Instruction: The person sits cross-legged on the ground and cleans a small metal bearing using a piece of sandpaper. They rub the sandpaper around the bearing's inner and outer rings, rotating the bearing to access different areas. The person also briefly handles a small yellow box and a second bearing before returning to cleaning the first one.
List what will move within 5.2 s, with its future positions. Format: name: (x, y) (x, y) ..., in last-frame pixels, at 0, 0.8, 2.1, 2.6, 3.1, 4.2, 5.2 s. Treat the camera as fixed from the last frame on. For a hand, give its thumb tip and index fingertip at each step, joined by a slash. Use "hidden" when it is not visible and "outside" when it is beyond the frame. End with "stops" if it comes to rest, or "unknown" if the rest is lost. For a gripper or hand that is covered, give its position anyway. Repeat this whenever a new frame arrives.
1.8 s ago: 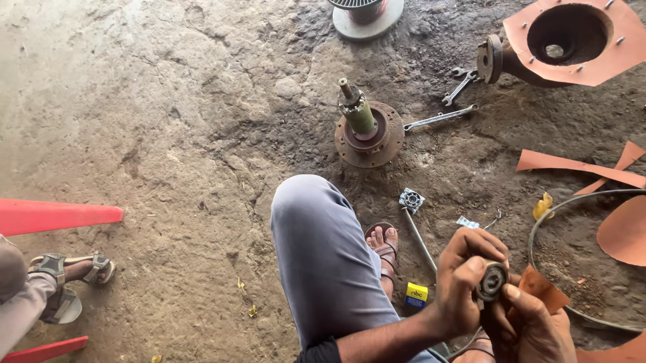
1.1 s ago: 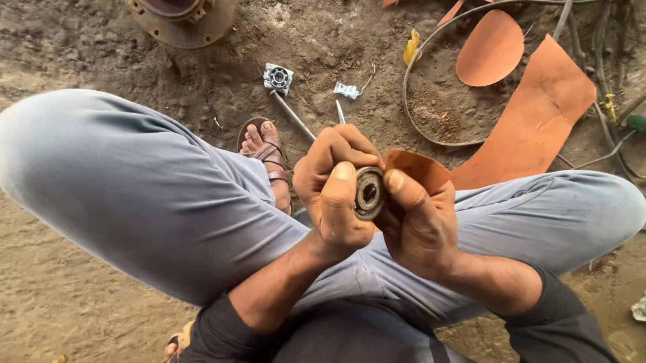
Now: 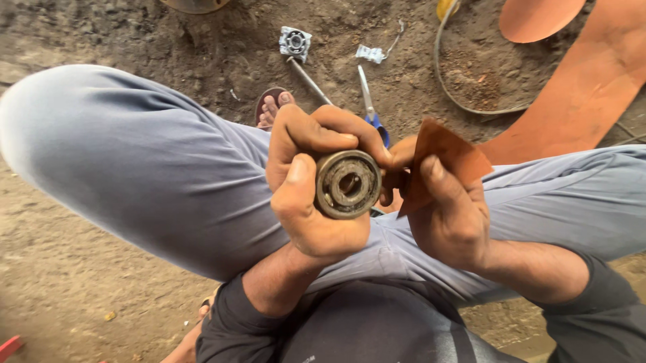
worn metal ball bearing: (348, 185) (330, 206) (346, 216) (358, 199) (364, 189) (352, 228) (353, 236)
small orange sandpaper piece: (447, 161) (423, 173) (416, 191) (430, 170) (433, 159) (424, 192) (425, 199)
left hand: (304, 160)/(339, 150) (246, 318)/(330, 172) (294, 192)/(330, 173) (331, 170)/(354, 164) (329, 159)/(362, 148) (319, 202)/(340, 183) (325, 215)/(337, 185)
right hand: (436, 165)/(401, 160) (422, 177)/(387, 179) (385, 217)/(363, 182) (398, 190)/(374, 170) (400, 179)/(380, 162) (390, 220)/(362, 209) (392, 228)/(364, 228)

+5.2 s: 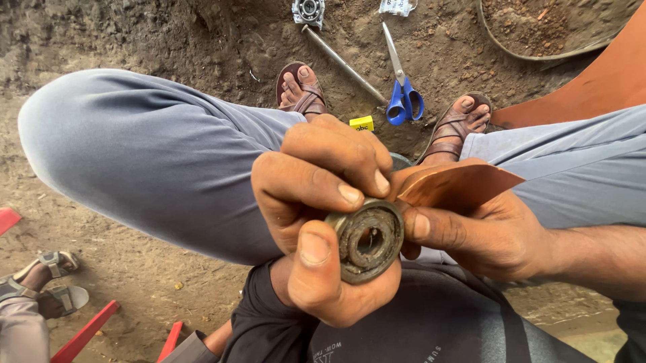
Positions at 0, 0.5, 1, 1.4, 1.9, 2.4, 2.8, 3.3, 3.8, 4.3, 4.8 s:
worn metal ball bearing: (367, 240) (374, 235) (373, 224) (371, 223) (374, 207) (378, 189) (375, 199) (388, 207) (401, 195) (403, 185) (390, 191)
small orange sandpaper piece: (460, 187) (467, 181) (464, 183) (457, 182) (464, 167) (467, 157) (463, 166) (475, 165) (476, 158) (477, 151) (482, 105)
left hand: (317, 233)/(338, 189) (321, 227)/(344, 185) (312, 207)/(358, 179) (296, 205)/(358, 172) (242, 208)/(370, 171) (298, 301)/(365, 148) (280, 285)/(360, 155) (327, 207)/(364, 168) (378, 181)/(392, 162) (370, 168)/(392, 131) (351, 197)/(360, 143)
right hand: (418, 223)/(388, 221) (428, 219)/(400, 215) (426, 215)/(396, 212) (424, 208)/(389, 209) (425, 197)/(391, 154) (437, 169)/(403, 139) (425, 197)/(390, 159) (438, 176)/(394, 160) (443, 176)/(401, 159) (439, 166)/(399, 153) (444, 130)/(417, 142)

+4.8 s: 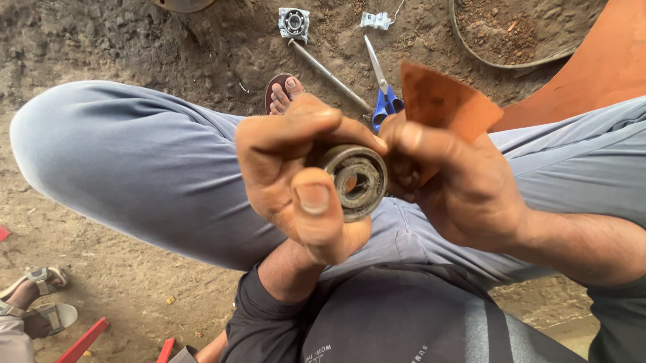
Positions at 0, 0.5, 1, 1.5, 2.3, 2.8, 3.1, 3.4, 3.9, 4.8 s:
worn metal ball bearing: (352, 183) (344, 193) (339, 194) (358, 194) (351, 191) (359, 179) (338, 192) (317, 194) (281, 145) (290, 164)
small orange sandpaper piece: (445, 106) (438, 138) (441, 145) (450, 145) (442, 140) (452, 131) (451, 92) (444, 94) (451, 88) (386, 92)
left hand: (312, 187)/(326, 140) (290, 221)/(329, 155) (271, 253)/(315, 155) (339, 181)/(319, 163) (318, 182)/(305, 168) (335, 164)/(326, 151) (243, 214)/(304, 161) (192, 214)/(286, 159) (165, 124)/(268, 120) (159, 166)/(281, 120)
right hand: (412, 130)/(389, 143) (398, 181)/(372, 159) (400, 191)/(381, 173) (397, 202)/(391, 175) (401, 187)/(370, 164) (420, 140)/(389, 151) (438, 92)/(385, 141) (445, 85)/(389, 142) (498, 52)/(378, 74) (357, 123)/(350, 111)

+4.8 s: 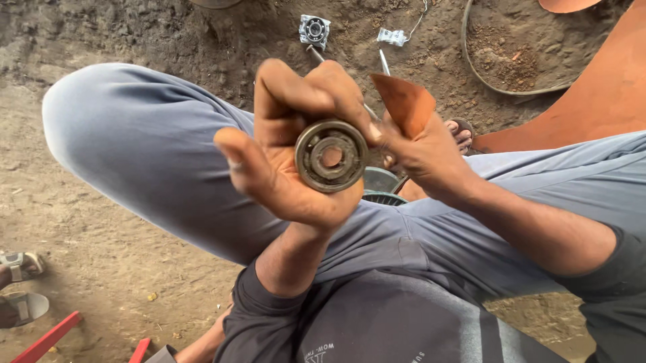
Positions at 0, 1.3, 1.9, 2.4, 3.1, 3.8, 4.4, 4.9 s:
worn metal ball bearing: (331, 156) (379, 155) (378, 153) (384, 155) (379, 150) (387, 129) (390, 109) (363, 118)
small orange sandpaper piece: (406, 104) (444, 156) (448, 153) (444, 159) (500, 60) (462, 91) (467, 97) (477, 86)
left hand: (211, 145)/(324, 115) (286, 114)/(367, 133) (287, 110)/(370, 133) (289, 105)/(378, 133) (258, 104)/(369, 132) (288, 101)/(372, 101) (306, 150)/(379, 64) (296, 122)/(366, 82)
right hand: (376, 129)/(368, 118) (389, 168)/(388, 141) (392, 161)/(384, 138) (387, 179)/(378, 144) (493, 82)/(484, 56) (420, 141)/(411, 87) (417, 149)/(420, 120) (475, 92)/(426, 99)

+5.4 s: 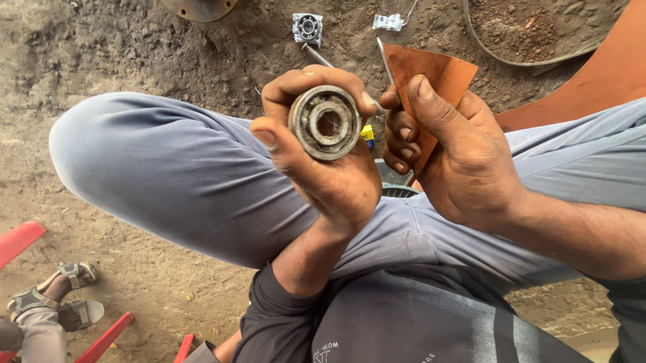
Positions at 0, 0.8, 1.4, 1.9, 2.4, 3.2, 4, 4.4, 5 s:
worn metal ball bearing: (326, 123) (341, 129) (393, 139) (429, 144) (434, 155) (436, 154) (451, 177) (435, 211) (442, 226)
small orange sandpaper piece: (431, 86) (443, 73) (498, 55) (529, 70) (515, 66) (542, 51) (556, 168) (518, 220) (521, 234)
left hand: (256, 132)/(321, 92) (275, 131)/(338, 99) (335, 90)/(415, 112) (402, 81)/(433, 153) (414, 82)/(437, 135) (395, 90)/(460, 159) (391, 114)/(482, 157) (381, 164)/(457, 147) (401, 171)/(466, 195)
right hand: (428, 84)/(391, 106) (432, 90)/(401, 101) (444, 113)/(429, 68) (466, 122)/(459, 104) (457, 106)/(451, 99) (521, 88)/(449, 104) (452, 229)/(467, 112) (419, 260)/(440, 142) (427, 242)/(436, 162)

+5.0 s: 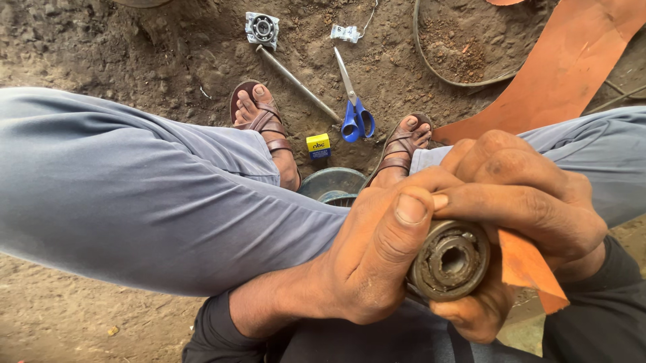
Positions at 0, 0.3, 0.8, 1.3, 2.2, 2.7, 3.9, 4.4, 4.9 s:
worn metal ball bearing: (449, 259) (452, 260) (451, 264) (445, 270) (449, 194) (478, 197) (422, 170) (412, 149) (368, 179)
small orange sandpaper piece: (527, 267) (532, 267) (534, 269) (534, 274) (493, 165) (501, 144) (530, 129) (525, 151) (517, 155)
left hand: (420, 209)/(461, 224) (417, 206)/(467, 223) (419, 191)/(462, 229) (409, 192)/(463, 241) (398, 200)/(394, 172) (509, 244)/(462, 135) (480, 182)/(423, 109) (459, 224)/(416, 91) (320, 216)/(369, 119)
right hand: (430, 274)/(438, 193) (435, 297)/(441, 191) (432, 318)/(438, 193) (433, 313)/(443, 203) (446, 264)/(415, 153) (533, 183)/(413, 176) (507, 170)/(444, 128) (504, 160)/(447, 184) (484, 160)/(438, 150)

